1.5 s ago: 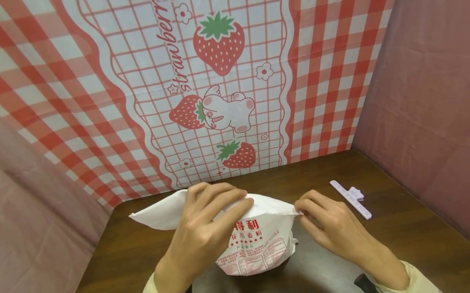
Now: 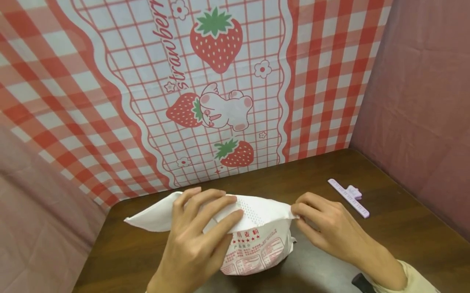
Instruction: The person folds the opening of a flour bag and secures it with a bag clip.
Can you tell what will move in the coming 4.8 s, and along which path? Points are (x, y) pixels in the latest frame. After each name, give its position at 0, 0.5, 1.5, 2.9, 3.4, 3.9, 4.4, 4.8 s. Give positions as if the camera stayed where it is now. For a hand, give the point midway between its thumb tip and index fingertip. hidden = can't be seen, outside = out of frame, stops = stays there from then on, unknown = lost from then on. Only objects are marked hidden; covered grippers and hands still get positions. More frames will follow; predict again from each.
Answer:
white flour bag with red print: (246, 234) (246, 235) (245, 234) (237, 231) (235, 231) (233, 231) stops
left hand: (240, 217) (238, 222) (233, 203) (229, 211) (231, 209) (229, 209) (228, 218) (226, 219)
right hand: (297, 217) (295, 218) (292, 217) (264, 208) (244, 209) (241, 212) stops

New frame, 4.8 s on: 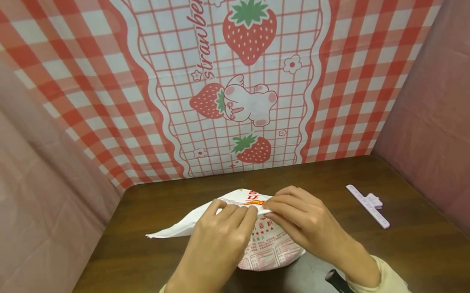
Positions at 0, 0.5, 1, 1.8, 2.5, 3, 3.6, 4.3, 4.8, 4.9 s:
right hand: (270, 213) (272, 210) (275, 208) (282, 208) (287, 210) (292, 211) (300, 210) (306, 209) stops

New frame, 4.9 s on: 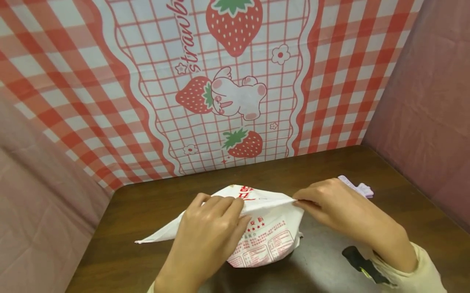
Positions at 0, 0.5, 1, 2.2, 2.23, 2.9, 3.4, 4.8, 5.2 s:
left hand: (246, 211) (238, 214) (238, 211) (238, 215) stops
right hand: (299, 204) (298, 204) (299, 204) (355, 176) (355, 176) (367, 178) (372, 181) (366, 194) (363, 189)

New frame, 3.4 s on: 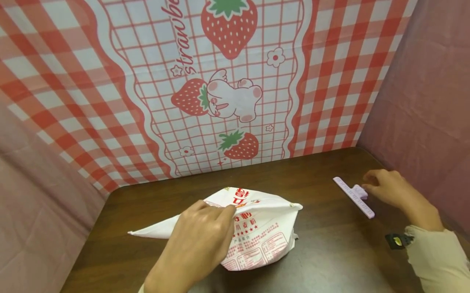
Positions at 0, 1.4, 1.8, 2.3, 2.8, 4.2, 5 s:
purple bag clip: (355, 195) (355, 198) (356, 198) (358, 195) (356, 188) (331, 173) (319, 178)
right hand: (366, 182) (360, 195) (358, 190) (359, 187) (357, 183) (340, 175) (334, 178)

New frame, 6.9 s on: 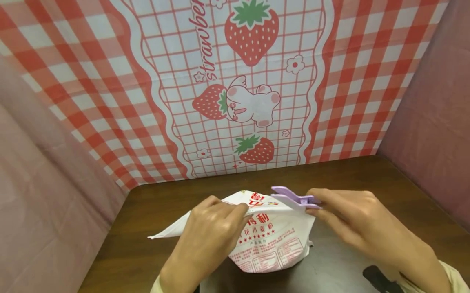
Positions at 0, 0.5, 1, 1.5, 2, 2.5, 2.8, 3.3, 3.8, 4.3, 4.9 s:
purple bag clip: (295, 200) (295, 200) (291, 206) (287, 210) (283, 212) (282, 214) (282, 215) (285, 215) stops
right hand: (313, 208) (315, 206) (312, 210) (309, 213) (305, 215) (300, 217) (300, 218) (297, 218) stops

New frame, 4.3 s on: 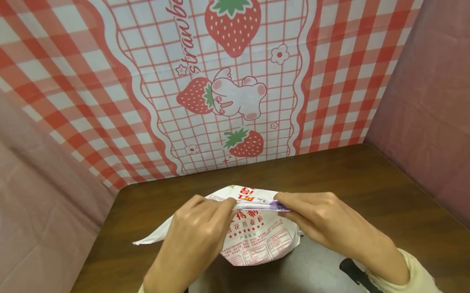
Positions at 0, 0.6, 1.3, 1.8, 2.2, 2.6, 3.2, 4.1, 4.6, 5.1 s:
white flour bag with red print: (247, 225) (248, 225) (243, 223) (243, 223) (243, 223) (243, 223) (242, 220) (241, 206) (239, 196) hidden
purple bag clip: (275, 206) (276, 209) (277, 213) (277, 213) (277, 213) (277, 213) (276, 209) (271, 193) (267, 181) hidden
left hand: (237, 206) (238, 209) (254, 252) (228, 273) (226, 257) (242, 244) (242, 241) (240, 224) (240, 213) unknown
right hand: (283, 207) (282, 209) (297, 216) (313, 228) (298, 235) (288, 233) (286, 230) (283, 216) (280, 207) unknown

